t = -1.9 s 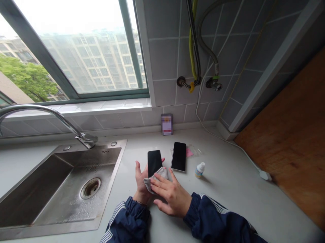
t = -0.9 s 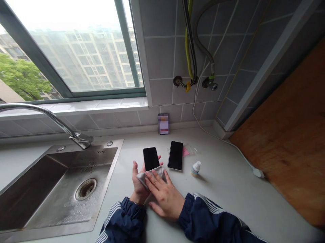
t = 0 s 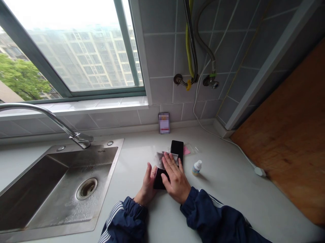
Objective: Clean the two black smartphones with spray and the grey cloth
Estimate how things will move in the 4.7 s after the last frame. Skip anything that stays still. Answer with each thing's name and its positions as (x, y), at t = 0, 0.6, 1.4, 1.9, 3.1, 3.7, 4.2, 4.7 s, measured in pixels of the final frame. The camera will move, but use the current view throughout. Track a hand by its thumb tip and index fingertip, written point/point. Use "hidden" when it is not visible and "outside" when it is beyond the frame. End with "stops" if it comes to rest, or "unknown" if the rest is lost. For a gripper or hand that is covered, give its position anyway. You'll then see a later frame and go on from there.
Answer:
black smartphone with rounded corners: (161, 172) (161, 171) (162, 173) (161, 170) hidden (162, 171) (153, 164) (151, 163)
grey cloth: (166, 160) (164, 162) (167, 159) (159, 169) (166, 161) (164, 162) (154, 174) (153, 176)
left hand: (150, 162)/(164, 157) (148, 161)/(161, 157) (152, 162)/(163, 157) (154, 163)/(158, 161) unknown
right hand: (165, 175)/(163, 157) (165, 177)/(159, 161) (163, 177)/(163, 158) (157, 191)/(151, 172) (161, 179)/(161, 160) (159, 183)/(157, 163) (151, 200)/(148, 179) (154, 192)/(150, 178)

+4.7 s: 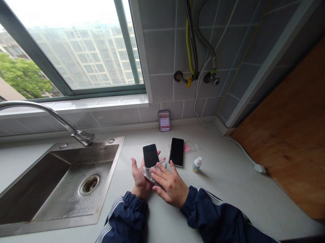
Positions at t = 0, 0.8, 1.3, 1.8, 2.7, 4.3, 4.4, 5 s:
black smartphone with rounded corners: (152, 160) (163, 171) (164, 174) (164, 175) (150, 160) (164, 173) stops
grey cloth: (154, 172) (166, 152) (168, 155) (162, 162) (152, 173) (169, 154) (169, 155) (166, 161)
left hand: (135, 158)/(151, 150) (150, 159)/(163, 153) (155, 163)/(166, 159) (154, 164)/(163, 162) (137, 160)/(154, 154) (159, 164)/(164, 159) (160, 164)/(163, 159) (154, 162)/(166, 158)
right hand: (154, 188)/(150, 174) (164, 169)/(167, 151) (164, 170)/(166, 152) unknown

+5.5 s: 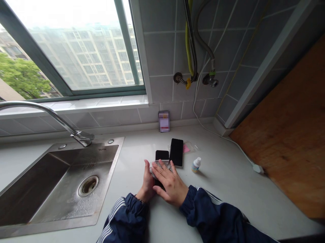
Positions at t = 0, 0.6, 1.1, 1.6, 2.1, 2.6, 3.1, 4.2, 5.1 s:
black smartphone with rounded corners: (161, 167) (158, 163) (151, 162) (150, 162) (161, 171) (161, 172) (158, 166) (161, 171) (155, 163)
grey cloth: (159, 168) (154, 173) (153, 178) (152, 175) (163, 154) (160, 157) (157, 166) (164, 156) (154, 171)
left hand: (147, 159)/(162, 161) (142, 158)/(157, 152) (141, 158)/(155, 154) (142, 159)/(155, 154) (156, 163)/(161, 166) (158, 163)/(163, 167) (155, 160)/(159, 160) (153, 162)/(159, 157) (139, 158)/(156, 153)
right hand: (155, 187)/(151, 168) (153, 191)/(149, 171) (154, 195)/(147, 180) (159, 182)/(151, 172) (162, 171)/(166, 153) (161, 175)/(159, 158) (161, 177)/(156, 168) (158, 177)/(163, 157) (152, 197)/(147, 178)

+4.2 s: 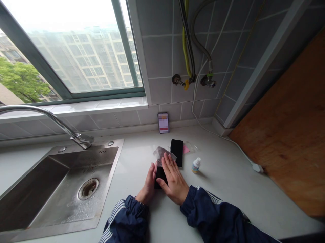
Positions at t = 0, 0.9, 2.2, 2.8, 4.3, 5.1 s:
black smartphone with rounded corners: (161, 172) (155, 164) (163, 175) (153, 163) (162, 170) (162, 173)
grey cloth: (164, 157) (154, 172) (169, 158) (153, 177) (161, 163) (165, 157)
left hand: (153, 163)/(160, 158) (139, 160)/(156, 155) (151, 162)/(164, 159) (136, 160)/(155, 153) (147, 161)/(161, 158) (148, 161)/(163, 156)
right hand: (159, 178)/(163, 158) (152, 199)/(147, 179) (161, 176)/(163, 157) (152, 199)/(146, 184) (154, 189)/(155, 166) (170, 166)/(167, 154)

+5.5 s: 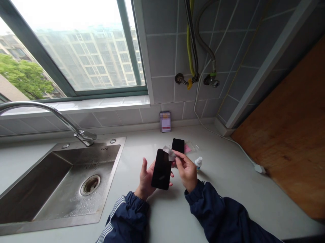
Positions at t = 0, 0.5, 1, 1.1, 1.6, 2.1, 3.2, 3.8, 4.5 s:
black smartphone with rounded corners: (162, 169) (154, 162) (152, 162) (155, 163) (163, 154) (180, 147) (180, 147) (180, 146) (177, 151)
black smartphone with square corners: (178, 151) (178, 151) (178, 151) (178, 151) (178, 151) hidden hidden (158, 153) (153, 151)
grey cloth: (170, 153) (171, 165) (167, 172) stops
left hand: (146, 157)/(166, 155) (137, 157)/(153, 149) (137, 157)/(153, 150) (140, 157)/(155, 150) (152, 157)/(160, 153) (174, 157)/(170, 152) (174, 156)/(172, 157) (158, 153)/(155, 156) (153, 153)/(151, 149)
right hand: (177, 158)/(174, 152) (173, 159)/(170, 160) (162, 170)/(164, 181) (161, 173)/(163, 180) (168, 165)/(169, 172) (180, 158)/(176, 163) (180, 158)/(176, 164) (180, 157)/(177, 164) (177, 157)/(178, 163)

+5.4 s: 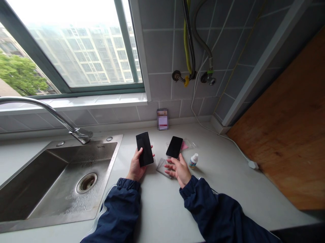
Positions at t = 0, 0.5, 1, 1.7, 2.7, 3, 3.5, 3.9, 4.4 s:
black smartphone with square corners: (145, 148) (146, 150) (145, 150) (145, 150) (149, 152) (152, 153) stops
small white spray bottle: (193, 161) (193, 161) (193, 161) (172, 156) (166, 172) (166, 172) (166, 172) (168, 169) (169, 167)
left hand: (144, 148)/(145, 144) (138, 147)/(148, 142) (135, 147)/(147, 143) (137, 147)/(150, 143) (141, 148)/(156, 145) stops
right hand: (171, 157)/(176, 152) (167, 162)/(169, 154) (199, 164)/(201, 156) (167, 152)/(168, 154) (163, 155)/(163, 173) (161, 157)/(163, 173) (161, 157)/(163, 174) (167, 153)/(164, 171) (170, 152)/(165, 169)

